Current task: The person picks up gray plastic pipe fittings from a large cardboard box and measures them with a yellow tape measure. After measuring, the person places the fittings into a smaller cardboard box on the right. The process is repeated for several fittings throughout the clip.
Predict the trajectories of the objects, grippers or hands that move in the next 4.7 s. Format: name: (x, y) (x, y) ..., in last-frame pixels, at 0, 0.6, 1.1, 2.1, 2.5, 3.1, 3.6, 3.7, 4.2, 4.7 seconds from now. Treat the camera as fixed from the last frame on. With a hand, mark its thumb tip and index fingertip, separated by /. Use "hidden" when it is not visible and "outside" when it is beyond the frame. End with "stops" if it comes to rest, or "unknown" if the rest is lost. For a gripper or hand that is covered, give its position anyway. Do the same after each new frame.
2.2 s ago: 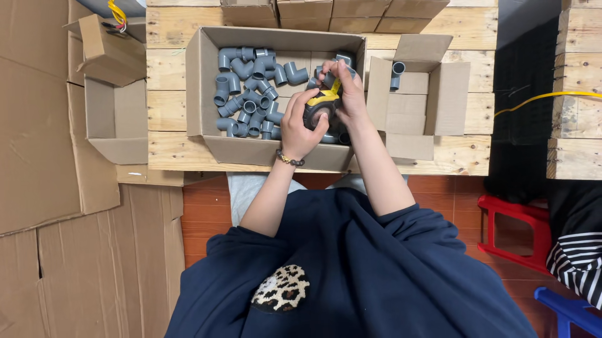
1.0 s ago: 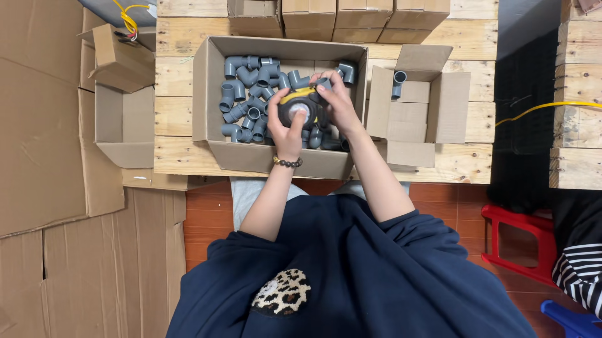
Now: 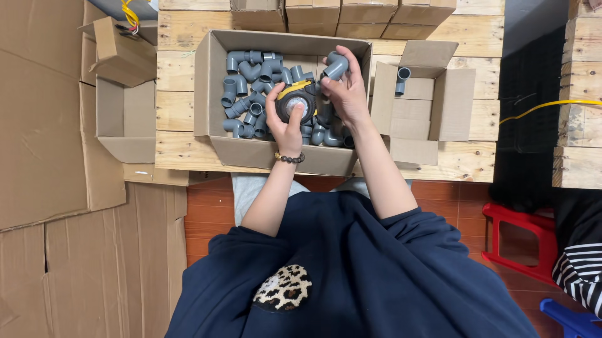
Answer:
yellow and black tape measure: (296, 102) (300, 102) (301, 101) (313, 101) (318, 105) stops
gray plastic elbow fitting: (335, 67) (343, 72) (334, 77) (333, 89) (337, 85) stops
left hand: (298, 104)/(283, 87) (300, 104)/(286, 85) (304, 102)/(287, 82) (318, 105)/(303, 85) (323, 110)/(312, 88) (323, 114)/(317, 90) (323, 114)/(315, 92) stops
right hand: (322, 79)/(337, 48) (366, 58)/(334, 67) (344, 62)/(326, 60) (326, 76)/(315, 72) (327, 74)/(325, 70) (340, 70)/(335, 66) (353, 66)/(333, 67) (352, 65)/(333, 69) (348, 68)/(330, 69) (341, 69)/(330, 69)

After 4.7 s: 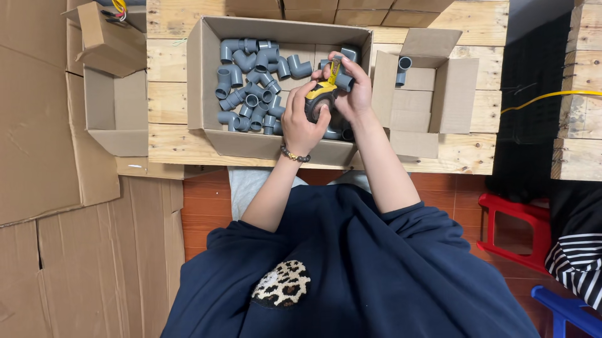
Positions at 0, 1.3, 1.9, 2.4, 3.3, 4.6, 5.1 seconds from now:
yellow and black tape measure: (320, 100) (322, 100) (322, 99) (313, 97) stops
gray plastic elbow fitting: (342, 76) (343, 75) (343, 75) (332, 71) (340, 72) (326, 79) (330, 77)
left hand: (321, 105)/(313, 84) (323, 105)/(315, 83) (326, 103)/(316, 79) (316, 102)/(304, 81) (312, 102)/(296, 82) (307, 99)/(291, 80) (310, 100)/(296, 79)
right hand: (343, 58)/(331, 59) (332, 68)/(334, 57) (333, 67)/(332, 52) (323, 68)/(320, 66) (356, 54)/(331, 54) (332, 61)/(314, 69) (331, 63)/(317, 69)

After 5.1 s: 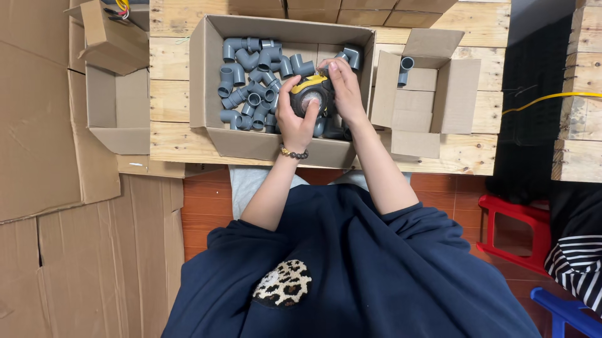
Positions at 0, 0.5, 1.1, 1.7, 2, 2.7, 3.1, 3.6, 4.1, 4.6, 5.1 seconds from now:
yellow and black tape measure: (310, 96) (328, 105) (329, 106) (334, 106) (334, 106) (335, 108) (322, 104) (296, 94) (302, 93) (313, 99) (308, 98)
gray plastic elbow fitting: (332, 77) (343, 73) (344, 74) (341, 75) (341, 75) (339, 76) (344, 73) (338, 64) (342, 71) (340, 80) (335, 86)
left hand: (312, 100)/(298, 79) (329, 110)/(322, 87) (329, 110)/(323, 88) (336, 113)/(330, 91) (335, 113)/(328, 91) (335, 115)/(331, 93) (324, 109)/(316, 87) (296, 96)/(279, 78) (301, 97)/(287, 78) (317, 104)/(304, 84) (310, 103)/(294, 85)
right hand: (333, 63)/(319, 69) (352, 54)/(331, 65) (331, 63)/(334, 70) (350, 58)/(349, 69) (352, 58)/(347, 67) (347, 60)/(345, 68) (343, 69)/(334, 64) (326, 67)/(328, 49) (349, 54)/(342, 45) (338, 67)/(326, 50) (329, 83)/(315, 58)

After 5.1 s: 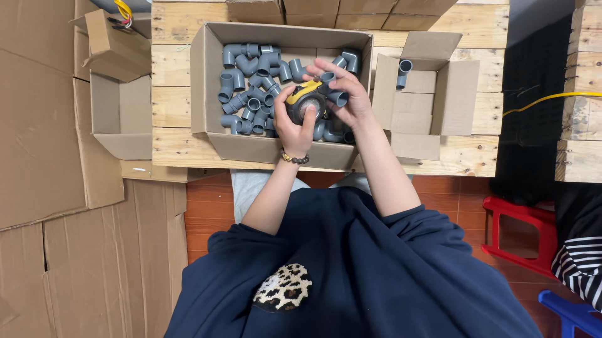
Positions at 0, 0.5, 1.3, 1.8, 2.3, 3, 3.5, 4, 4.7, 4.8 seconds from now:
yellow and black tape measure: (307, 101) (319, 104) (315, 106) (302, 103) (302, 101) (302, 102) (301, 101) (302, 101) (294, 104) (289, 107)
gray plastic elbow fitting: (334, 89) (344, 86) (338, 78) (361, 83) (448, 69) (421, 72) (414, 72) stops
left hand: (310, 106)/(293, 88) (320, 108)/(312, 89) (316, 108)/(309, 89) (302, 107)/(287, 90) (302, 105)/(286, 87) (302, 106)/(287, 88) (302, 105)/(287, 87) (302, 105)/(287, 87) (291, 107)/(276, 90) (281, 108)/(272, 90)
right hand: (328, 86)/(314, 62) (337, 75)/(339, 68) (330, 77)/(325, 62) (350, 82)/(365, 80) (432, 67)/(440, 58) (412, 76)/(417, 76) (418, 78)/(417, 67) (418, 80)/(416, 66) (440, 90)/(440, 79) (433, 97)/(431, 87)

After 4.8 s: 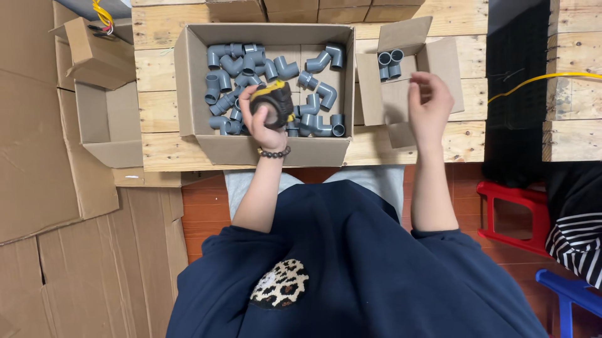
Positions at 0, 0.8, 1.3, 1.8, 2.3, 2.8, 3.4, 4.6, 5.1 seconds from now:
yellow and black tape measure: (272, 104) (272, 104) (282, 101) (300, 104) (301, 102) (303, 102) (315, 111) stops
gray plastic elbow fitting: (326, 94) (323, 91) (322, 89) (326, 88) (326, 90) (327, 91) (338, 89) stops
left hand: (263, 106)/(254, 88) (260, 105)/(256, 87) (276, 99)/(268, 84) (301, 105)/(290, 87) (299, 105)/(292, 89) (301, 105)/(295, 90) (314, 109)/(310, 93) stops
right hand: (415, 85)/(412, 75) (325, 89)/(327, 82) (328, 79)/(307, 73) (326, 76)/(314, 67) (328, 78)/(310, 71) (325, 79)/(311, 71) (343, 70)/(331, 69) stops

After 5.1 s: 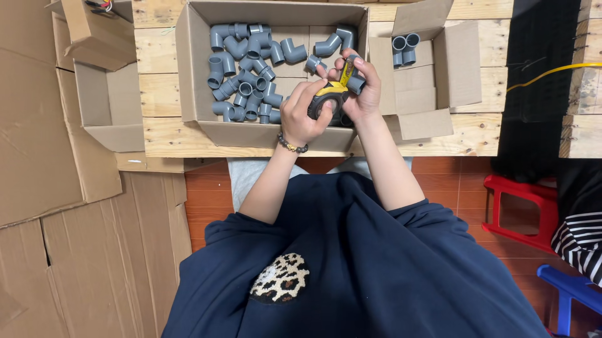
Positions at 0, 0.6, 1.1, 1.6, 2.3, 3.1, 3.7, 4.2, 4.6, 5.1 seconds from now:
yellow and black tape measure: (327, 100) (328, 100) (327, 101) (311, 93) (296, 86) (299, 86) (312, 92) (329, 100) (302, 88) (316, 94)
gray plastic elbow fitting: (354, 77) (355, 77) (355, 78) (337, 84) (337, 60) (331, 74) (338, 69) (344, 65) (331, 71) (341, 70)
left hand: (327, 100)/(324, 82) (326, 100)/(324, 82) (325, 100)/(322, 80) (309, 91)/(301, 73) (289, 84)/(280, 67) (294, 82)/(285, 66) (309, 88)/(303, 70) (331, 100)/(328, 81) (297, 89)/(288, 70) (313, 91)/(308, 73)
right hand: (356, 60)/(346, 56) (356, 57)/(349, 54) (355, 58)/(349, 56) (326, 67)/(322, 68) (325, 72)/(334, 50) (342, 57)/(325, 60) (338, 59)/(324, 56) (357, 48)/(336, 49) (329, 65)/(316, 54) (338, 56)/(325, 60)

